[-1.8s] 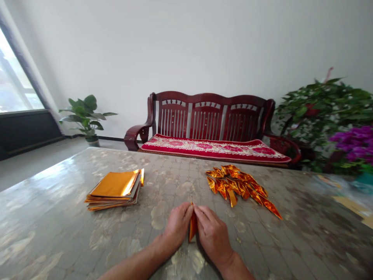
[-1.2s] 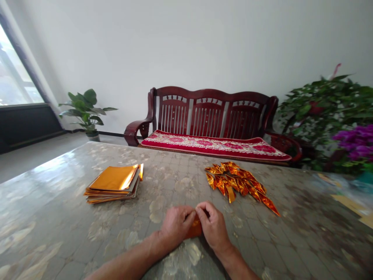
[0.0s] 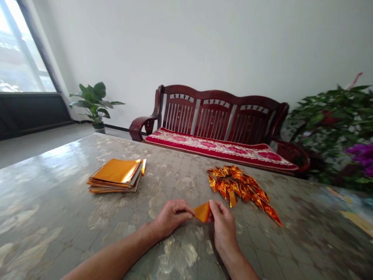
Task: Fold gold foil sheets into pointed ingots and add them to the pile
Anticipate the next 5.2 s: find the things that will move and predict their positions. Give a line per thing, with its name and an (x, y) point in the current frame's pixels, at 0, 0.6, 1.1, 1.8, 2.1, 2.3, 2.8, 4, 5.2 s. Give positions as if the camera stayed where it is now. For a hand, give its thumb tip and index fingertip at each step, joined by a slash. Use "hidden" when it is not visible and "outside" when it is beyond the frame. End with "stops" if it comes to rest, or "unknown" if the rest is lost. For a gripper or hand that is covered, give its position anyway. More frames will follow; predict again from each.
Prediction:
folded gold foil ingot: (202, 212) (196, 208) (195, 208) (196, 211) (196, 212) (196, 212) (194, 211) stops
left hand: (192, 215)/(196, 217) (189, 201)/(184, 194) (187, 203)/(183, 205) (189, 211)/(189, 207) (192, 211)/(188, 206) (192, 211)/(188, 207) (186, 207)/(186, 205) (178, 211)/(191, 213) (186, 213)/(189, 217)
right hand: (211, 200)/(209, 205) (206, 203)/(207, 208) (205, 205)/(206, 211) (206, 209)/(205, 210) (205, 210)/(204, 209) (205, 210)/(204, 208) (204, 212)/(203, 212) (204, 219)/(200, 220) (203, 218)/(193, 220)

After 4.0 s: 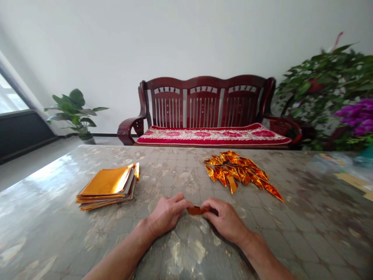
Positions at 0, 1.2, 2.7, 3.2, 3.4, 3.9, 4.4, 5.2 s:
folded gold foil ingot: (196, 211) (195, 209) (195, 211) (195, 209) (196, 205) (197, 203) (196, 205) (197, 209)
left hand: (179, 210)/(192, 208) (187, 210)/(192, 213) (190, 212)/(195, 215) (187, 212)/(196, 214) (187, 208)/(193, 209) (187, 206)/(192, 205) stops
right hand: (206, 212)/(202, 214) (205, 211)/(196, 215) (203, 214)/(196, 218) (206, 211)/(197, 214) (208, 208)/(198, 208) (210, 209)/(203, 191) (209, 204)/(201, 200) (208, 205)/(202, 201)

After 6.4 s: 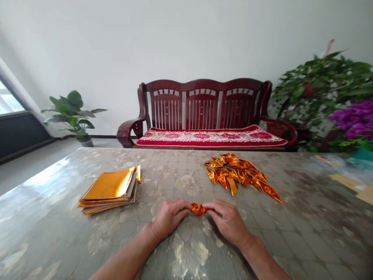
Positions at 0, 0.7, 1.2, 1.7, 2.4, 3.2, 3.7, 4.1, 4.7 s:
folded gold foil ingot: (198, 209) (198, 212) (197, 215) (198, 217) (197, 220) (197, 215) (198, 213) stops
left hand: (189, 210)/(193, 211) (194, 213)/(200, 214) (196, 214)/(198, 218) (197, 217)/(198, 221) (198, 220)/(196, 227) (193, 215)/(198, 216) (193, 213)/(199, 215) stops
right hand: (209, 210)/(201, 208) (204, 213)/(200, 215) (202, 215)/(198, 218) (201, 215)/(200, 220) (202, 218)/(201, 226) (202, 216)/(199, 217) (203, 214)/(196, 211) stops

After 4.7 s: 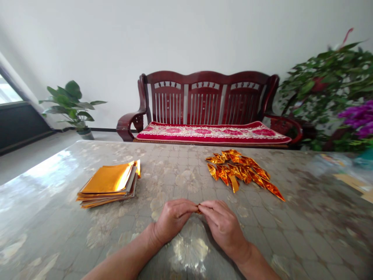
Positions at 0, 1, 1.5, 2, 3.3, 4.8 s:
left hand: (193, 210)/(201, 211) (191, 211)/(198, 216) (188, 208)/(194, 213) (190, 205)/(194, 208) (190, 207)/(192, 213) (187, 205)/(189, 207)
right hand: (205, 210)/(197, 209) (201, 210)/(194, 211) (199, 209)/(192, 210) (204, 215)/(195, 211) (207, 211)/(205, 215) (206, 210)/(201, 209)

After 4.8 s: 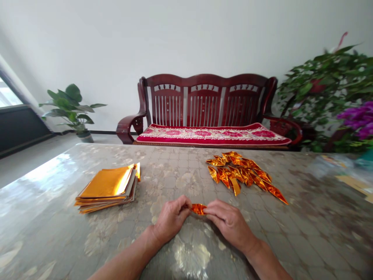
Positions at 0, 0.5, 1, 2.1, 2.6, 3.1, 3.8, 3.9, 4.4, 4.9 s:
folded gold foil ingot: (199, 209) (200, 208) (200, 210) (201, 208) (205, 199) (250, 184) (246, 184) stops
left hand: (188, 209)/(190, 211) (189, 208)/(189, 212) (190, 209)/(191, 214) (190, 208)/(192, 196) (187, 207)/(190, 192) (188, 210)/(193, 199) (193, 212)/(196, 214) (193, 212)/(196, 215) stops
right hand: (207, 214)/(202, 213) (209, 213)/(204, 212) (212, 213)/(203, 215) (213, 214)/(206, 201) (219, 205)/(212, 205) (251, 186)/(247, 185) (250, 189)/(245, 188) (250, 189)/(245, 188) (248, 190)/(242, 187) (247, 191)/(242, 185)

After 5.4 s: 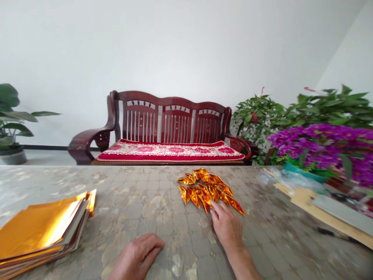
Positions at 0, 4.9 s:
flat gold foil sheet: (41, 225) (98, 227)
left hand: (160, 246)/(163, 252) (111, 236)/(120, 225)

